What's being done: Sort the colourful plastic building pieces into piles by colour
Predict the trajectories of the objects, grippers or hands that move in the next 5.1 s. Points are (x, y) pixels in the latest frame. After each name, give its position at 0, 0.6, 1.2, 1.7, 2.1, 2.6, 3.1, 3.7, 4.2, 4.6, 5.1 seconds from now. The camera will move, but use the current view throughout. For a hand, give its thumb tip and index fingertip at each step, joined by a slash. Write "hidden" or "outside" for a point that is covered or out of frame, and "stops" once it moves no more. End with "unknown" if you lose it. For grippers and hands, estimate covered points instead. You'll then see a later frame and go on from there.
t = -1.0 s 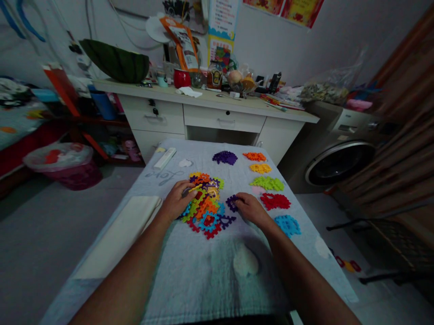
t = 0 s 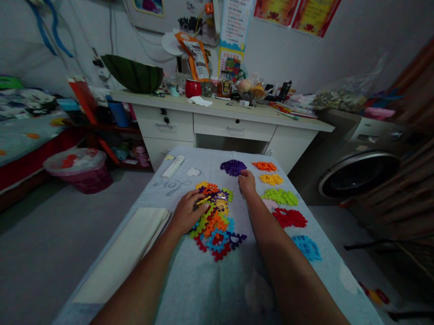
lime green building piece: (229, 194) (227, 192) (226, 193) (246, 185) (280, 192) hidden hidden hidden hidden hidden hidden
yellow cut-out building piece: (222, 205) (222, 205) (222, 205) (222, 205) (222, 205) (222, 205) (222, 206) (226, 206) (242, 198) (250, 188) (268, 178)
right hand: (235, 177)/(235, 173) (224, 196)/(224, 190) (228, 196)/(228, 194) (252, 182)/(250, 181) (285, 191)/(283, 190) (260, 196)/(258, 193) (228, 206)/(226, 203) (234, 202)/(233, 201) (244, 207)/(243, 195) (248, 193)/(251, 183) (269, 179)/(272, 170)

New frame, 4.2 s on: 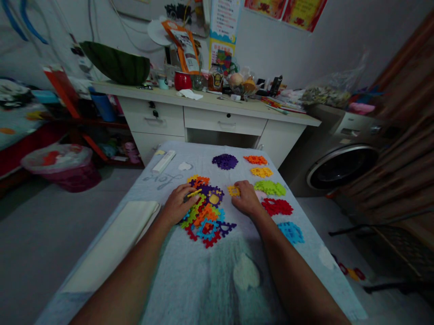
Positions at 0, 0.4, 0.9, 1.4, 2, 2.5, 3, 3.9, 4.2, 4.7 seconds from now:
yellow cut-out building piece: (233, 190) (241, 180) (258, 171) hidden hidden hidden hidden hidden hidden hidden
purple square frame piece: (214, 198) (214, 198) (214, 198) (214, 198) (214, 198) (218, 196) (228, 188) (226, 164) hidden hidden
solid yellow square piece: (214, 200) (214, 200) (214, 200) (214, 200) (214, 200) (214, 200) (214, 200) (214, 200) (214, 200) (221, 185)
right hand: (235, 198)/(234, 187) (238, 185)/(241, 176) (259, 172)/(262, 163) (269, 191)/(264, 179) (240, 193)/(235, 183) (223, 196)/(219, 192) (229, 184)/(229, 179) (229, 168)/(232, 166) (223, 191)/(223, 187) (228, 189)/(227, 186)

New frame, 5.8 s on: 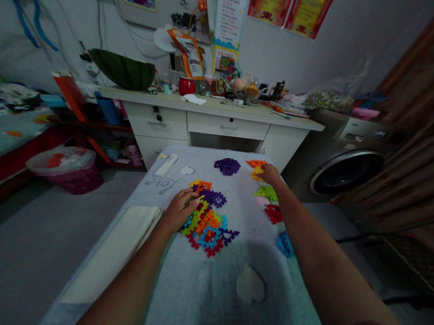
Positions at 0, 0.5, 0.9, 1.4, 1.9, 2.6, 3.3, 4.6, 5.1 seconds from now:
orange building piece: (204, 185) (204, 185) (203, 183) (213, 188) (258, 160) (257, 162) (252, 163) hidden hidden
solid purple building piece: (209, 195) (209, 195) (209, 195) (209, 195) (209, 195) (209, 195) (209, 195) (223, 168) hidden
left hand: (197, 200)/(199, 197) (197, 199)/(198, 196) (191, 195)/(192, 188) (196, 201)/(198, 195) stops
right hand: (257, 175)/(260, 169) (245, 172)/(245, 170) (203, 185)/(201, 178) (216, 184)/(214, 183) (264, 162)/(261, 161) (263, 163)/(259, 159) (254, 165)/(252, 164) (226, 165)/(222, 169) (207, 188)/(200, 183)

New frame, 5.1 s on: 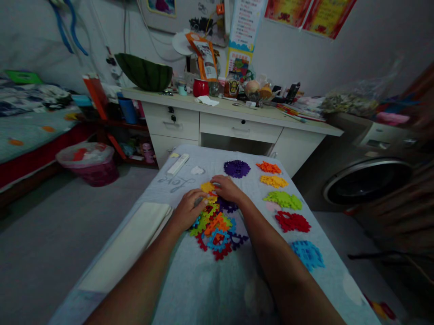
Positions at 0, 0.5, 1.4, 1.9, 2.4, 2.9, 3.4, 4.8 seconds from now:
yellow building piece: (207, 187) (207, 187) (266, 178) hidden hidden hidden hidden hidden
purple toothed building piece: (229, 206) (229, 206) (229, 206) (229, 206) (231, 203) (233, 199) (229, 195) (238, 169)
right hand: (216, 189)/(210, 184) (213, 193)/(210, 190) (267, 178)/(263, 176) (267, 172)/(264, 169) (229, 203)/(225, 196) (237, 196)/(235, 198) (237, 192)/(229, 187) (243, 177)/(239, 174)

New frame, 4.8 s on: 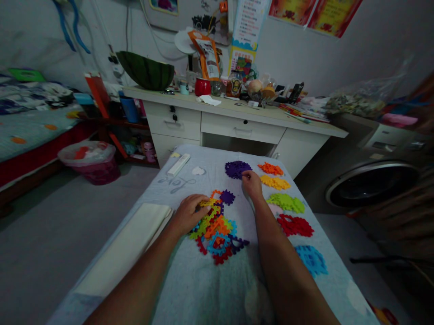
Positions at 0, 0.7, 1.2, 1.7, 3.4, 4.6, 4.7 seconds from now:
small solid purple piece: (227, 197) (233, 183) (248, 169) (239, 165) hidden hidden hidden
orange square frame piece: (216, 196) (216, 196) (216, 196) (216, 196) (286, 168) hidden hidden
right hand: (244, 178)/(241, 175) (236, 183)/(237, 180) (248, 169)/(247, 166) (243, 166)/(241, 163) (288, 171)/(285, 168) (222, 207)/(220, 203) (223, 206)/(222, 202)

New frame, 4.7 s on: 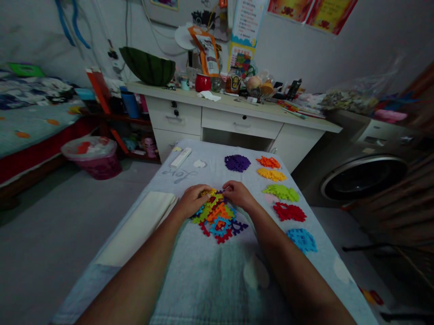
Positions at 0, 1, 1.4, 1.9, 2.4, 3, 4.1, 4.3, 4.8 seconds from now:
small purple frame piece: (221, 191) (285, 170) (276, 175) (243, 164) hidden hidden hidden hidden hidden
solid yellow building piece: hidden (217, 193) (217, 193) (217, 193) (217, 193) (233, 182) (280, 171) (280, 174) hidden
right hand: (223, 195)/(222, 191) (286, 168)/(289, 171) (281, 176)/(285, 177) (242, 160)/(247, 160) (227, 186)/(226, 183) (236, 186)/(235, 183) (280, 175)/(280, 172) (283, 176)/(284, 175) (230, 192)/(228, 184)

